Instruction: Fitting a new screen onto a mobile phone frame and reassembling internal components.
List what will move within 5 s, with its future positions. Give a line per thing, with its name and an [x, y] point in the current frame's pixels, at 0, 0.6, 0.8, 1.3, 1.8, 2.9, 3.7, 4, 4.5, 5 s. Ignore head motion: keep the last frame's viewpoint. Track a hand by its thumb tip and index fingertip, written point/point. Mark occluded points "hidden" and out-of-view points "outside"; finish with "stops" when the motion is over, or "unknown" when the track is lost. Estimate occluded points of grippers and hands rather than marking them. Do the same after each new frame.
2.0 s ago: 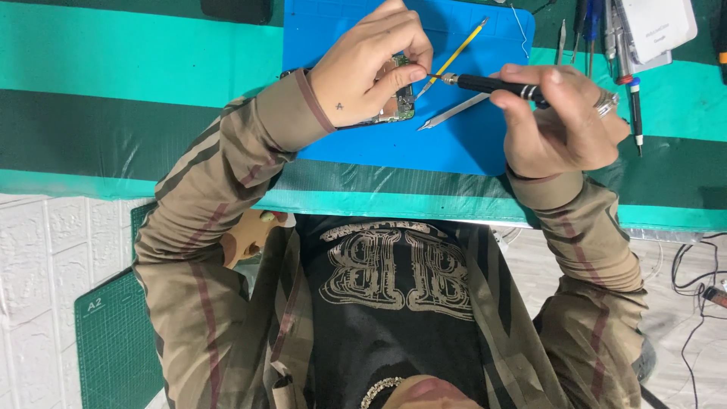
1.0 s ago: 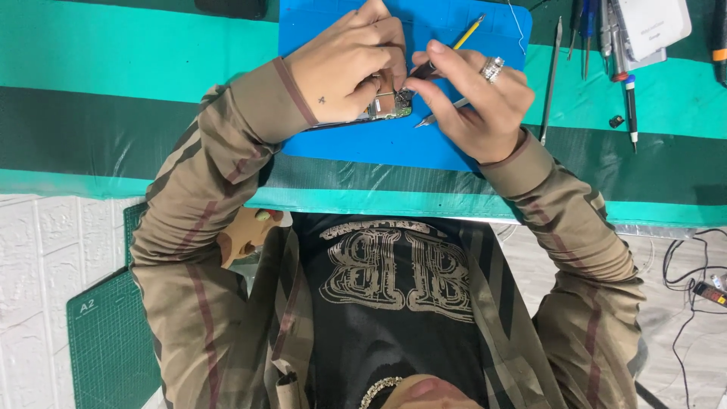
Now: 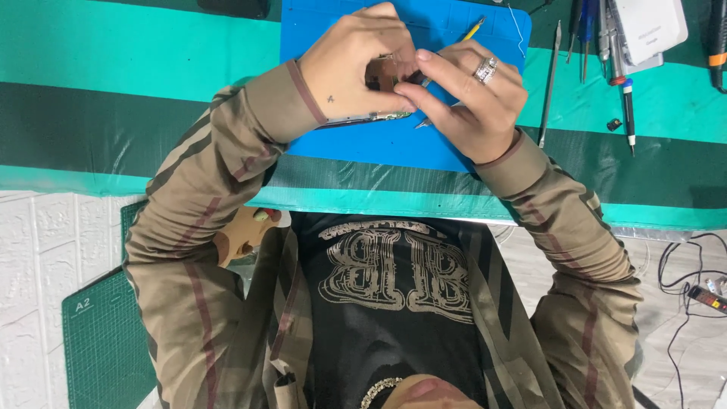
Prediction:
left hand: [422, 99]/[400, 76] [423, 95]/[405, 74] [409, 88]/[411, 70] [422, 106]/[415, 80] [423, 94]/[421, 80] [423, 108]/[432, 76] [416, 103]/[419, 74] [417, 93]/[416, 68] [421, 93]/[419, 72] [418, 93]/[423, 73]
right hand: [393, 85]/[420, 59] [423, 81]/[412, 53] [424, 81]/[409, 57] [424, 86]/[410, 68] [427, 83]/[415, 66] stops

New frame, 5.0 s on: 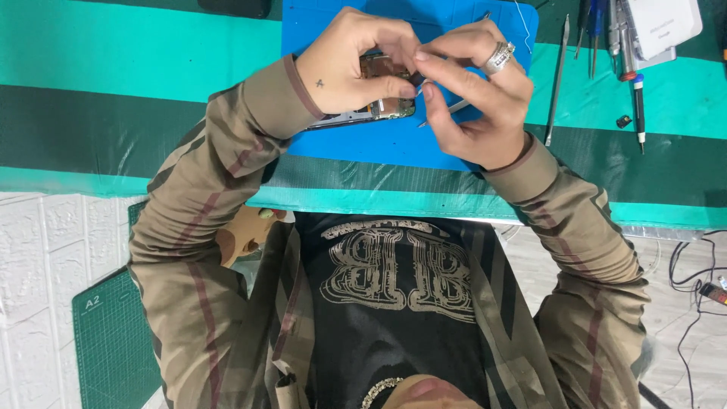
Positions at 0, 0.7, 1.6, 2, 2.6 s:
phone frame with circuit board: [367, 89] [367, 87] [365, 89] [359, 89] [351, 92]
left hand: [421, 92]/[425, 71] [419, 102]/[429, 76] [421, 90]/[420, 70] [416, 92]/[420, 68] [367, 103]/[375, 55]

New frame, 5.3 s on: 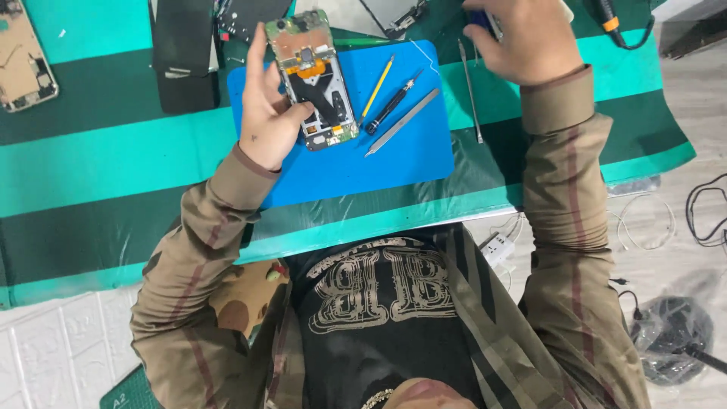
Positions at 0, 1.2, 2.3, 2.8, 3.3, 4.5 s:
phone frame with circuit board: [311, 80] [208, 56] [146, 36] [137, 32] [145, 26] [269, 96]
black phone back cover: [250, 14] [250, 14] [250, 14] [250, 14] [251, 3] [373, 115]
left hand: [317, 94]/[264, 25] [174, 29]/[137, 8] [93, 13]/[92, 17] [81, 11]/outside [65, 15]/outside [303, 154]/[277, 54]
right hand: [464, 30]/[467, 8] [442, 45]/[441, 20] [410, 36]/[406, 29] outside/[343, 2] outside [443, 126]/[427, 143]

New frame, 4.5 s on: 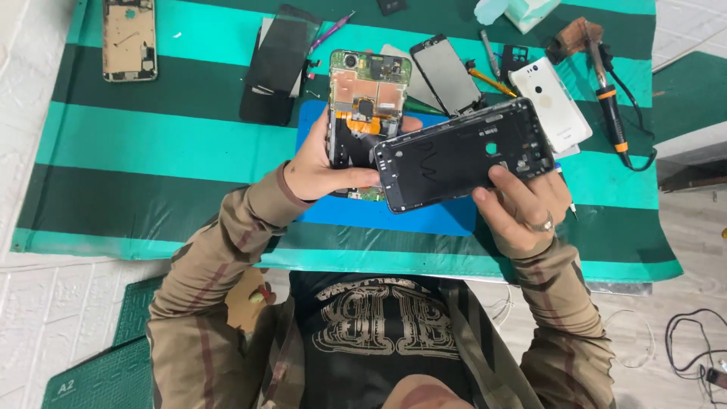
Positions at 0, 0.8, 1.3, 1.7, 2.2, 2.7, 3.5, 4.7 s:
phone frame with circuit board: [366, 123] [352, 117] [347, 117] [344, 111] [349, 116] [351, 118] [350, 121] [358, 112]
black phone back cover: [463, 155] [462, 149] [464, 144] [463, 128] [473, 114] [478, 111] [473, 109] [454, 110]
left hand: [376, 174]/[383, 94] [373, 162]/[380, 97] [373, 159]/[381, 101] [373, 145]/[375, 91] [382, 155]/[377, 100] [388, 158]/[385, 111] [389, 159]/[380, 111] [391, 140]/[386, 100]
right hand: [490, 183]/[476, 193] [481, 194]/[466, 201] [480, 185]/[467, 197] [474, 174]/[459, 174] [482, 156]/[466, 154] [474, 151]/[467, 150] [478, 147]/[462, 144] [466, 127]/[504, 137]

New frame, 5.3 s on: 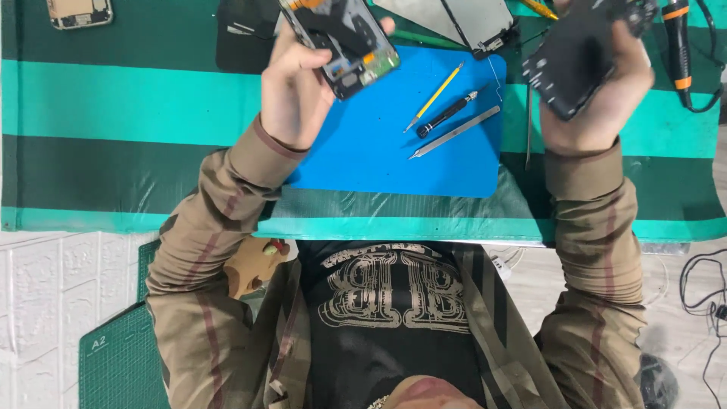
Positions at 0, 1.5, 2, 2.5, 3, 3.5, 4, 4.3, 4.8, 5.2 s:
phone frame with circuit board: [341, 34] [375, 62] [379, 66] [389, 75] [389, 82] [392, 84] [396, 90] [396, 90] [397, 90] [413, 90]
black phone back cover: [585, 48] [505, 68] [503, 72] [498, 78] [496, 79] [497, 81] [493, 82] [491, 82] [489, 82] [476, 84]
left hand: [333, 57]/outside [333, 49]/[393, 35] [347, 65]/[395, 28] [352, 86]/[392, 30] [352, 98]/[387, 28] [363, 106]/[394, 35] [374, 133]/[393, 39] [374, 131]/[394, 38] [374, 134]/[392, 39] [416, 145]/[404, 40]
right hand: [620, 32]/outside [566, 45]/[459, 66] [556, 64]/[474, 41] [550, 63]/[473, 40] [547, 65]/[477, 37] [546, 70]/[472, 41] [542, 68]/[461, 47] [540, 69]/[462, 48] [536, 70]/[460, 48] [493, 109]/[475, 50]

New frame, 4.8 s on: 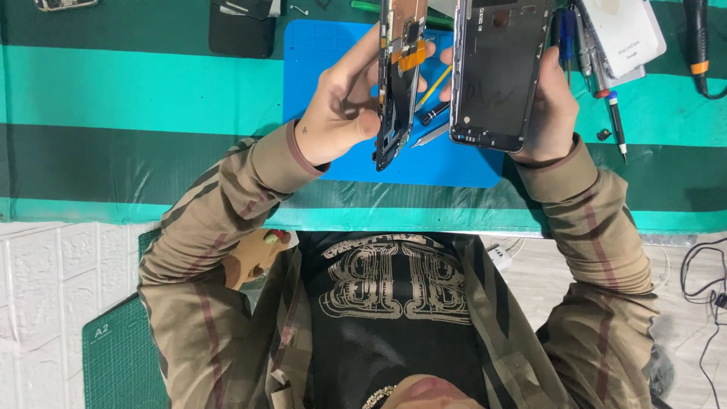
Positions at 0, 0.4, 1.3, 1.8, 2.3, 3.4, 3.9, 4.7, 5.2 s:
phone frame with circuit board: [400, 77] [417, 78] [440, 78] [443, 78] [446, 78] [440, 71] [432, 62] [477, 65] [485, 67]
black phone back cover: [498, 68] [484, 72] [462, 74] [459, 74] [463, 74] [458, 68] [438, 60] [479, 52] [485, 59]
left hand: [376, 125]/[395, 22] [420, 136]/[408, 23] [442, 146]/[432, 44] [444, 144]/[437, 48] [442, 145]/[438, 52] [442, 125]/[433, 57] [411, 74]/[427, 45] [376, 83]/[386, 38] [396, 112]/[407, 92]
right hand: [549, 55]/[467, 31] [503, 99]/[484, 33] [452, 125]/[480, 40] [450, 122]/[469, 41] [450, 129]/[481, 46] [443, 128]/[462, 52] [500, 87]/[479, 47] [541, 62]/[536, 27] [533, 53]/[530, 3]

